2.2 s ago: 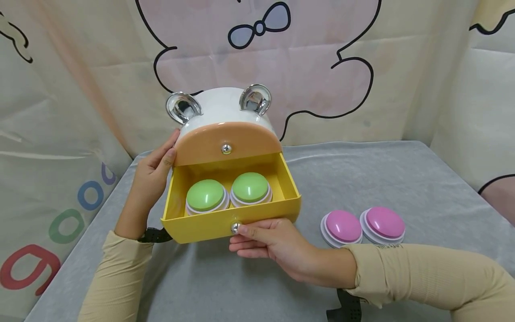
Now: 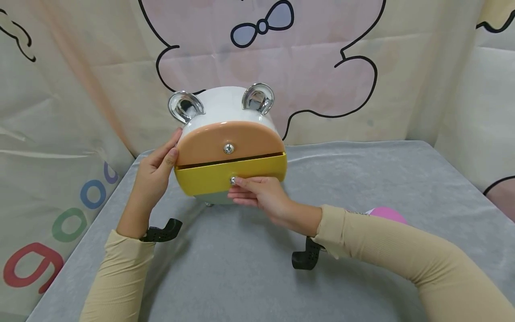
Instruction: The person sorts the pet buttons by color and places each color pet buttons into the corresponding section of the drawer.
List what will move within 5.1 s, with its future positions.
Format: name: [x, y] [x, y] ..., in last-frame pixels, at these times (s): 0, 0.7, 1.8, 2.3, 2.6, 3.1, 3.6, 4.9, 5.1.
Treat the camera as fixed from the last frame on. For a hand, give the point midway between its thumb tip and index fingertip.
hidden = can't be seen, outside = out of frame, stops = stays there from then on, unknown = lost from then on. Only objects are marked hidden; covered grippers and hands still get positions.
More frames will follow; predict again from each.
gray-green drawer: [221, 197] [221, 197] [221, 197] [221, 197] [221, 197] [221, 197] [237, 190] [239, 206] [239, 211]
left hand: [181, 138] [181, 138] [183, 139] [190, 145] stops
right hand: [236, 184] [235, 181] [262, 221] [266, 225] [261, 223] [244, 206] [240, 198] [242, 227] [242, 236]

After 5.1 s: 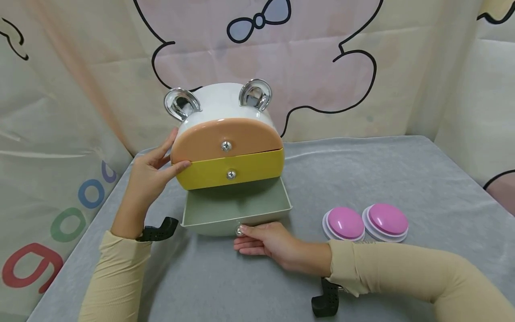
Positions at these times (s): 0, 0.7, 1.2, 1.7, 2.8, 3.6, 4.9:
gray-green drawer: [237, 209] [239, 220] stops
pink pet button: [344, 224] [344, 224] [344, 224] [344, 224] [344, 224] [346, 226] [304, 202]
right hand: [241, 234] [243, 255] [244, 263] [246, 267] [348, 213] [347, 221] [307, 200]

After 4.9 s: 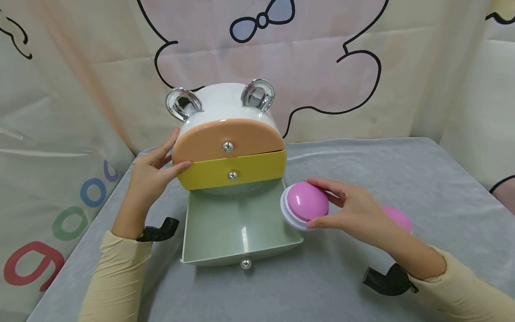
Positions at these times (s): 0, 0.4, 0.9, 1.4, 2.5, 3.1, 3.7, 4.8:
pink pet button: [305, 205] [266, 215] [255, 224] [253, 230] [256, 233] [251, 236] stops
right hand: [309, 202] [270, 213] [256, 223] [254, 232] [260, 232] [334, 210] [399, 211] [400, 221]

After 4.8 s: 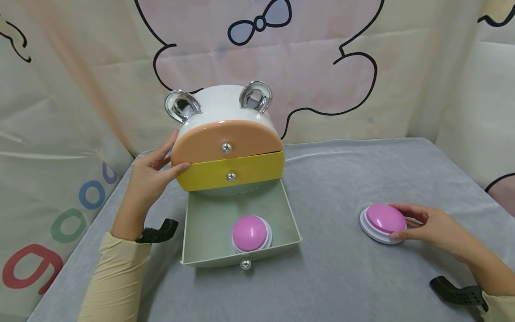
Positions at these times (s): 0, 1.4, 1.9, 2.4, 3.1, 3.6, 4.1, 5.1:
pink pet button: [383, 223] [279, 198] [271, 203] [254, 203] stops
right hand: [397, 220] [286, 196] [275, 203] [269, 207] [254, 291] [249, 278] [247, 269] [244, 256]

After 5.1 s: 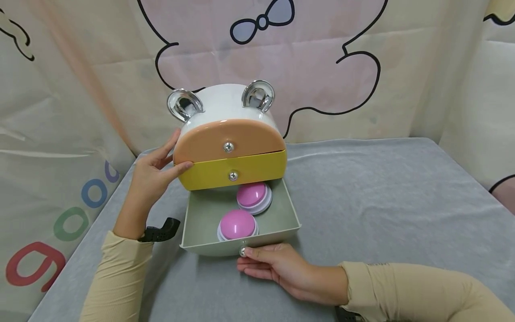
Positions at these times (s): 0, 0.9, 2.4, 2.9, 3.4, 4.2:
gray-green drawer: [240, 220] [239, 213] [238, 204] [238, 200] [238, 196] [236, 192]
right hand: [246, 256] [244, 244] [243, 222] [242, 215] [241, 208] [240, 201]

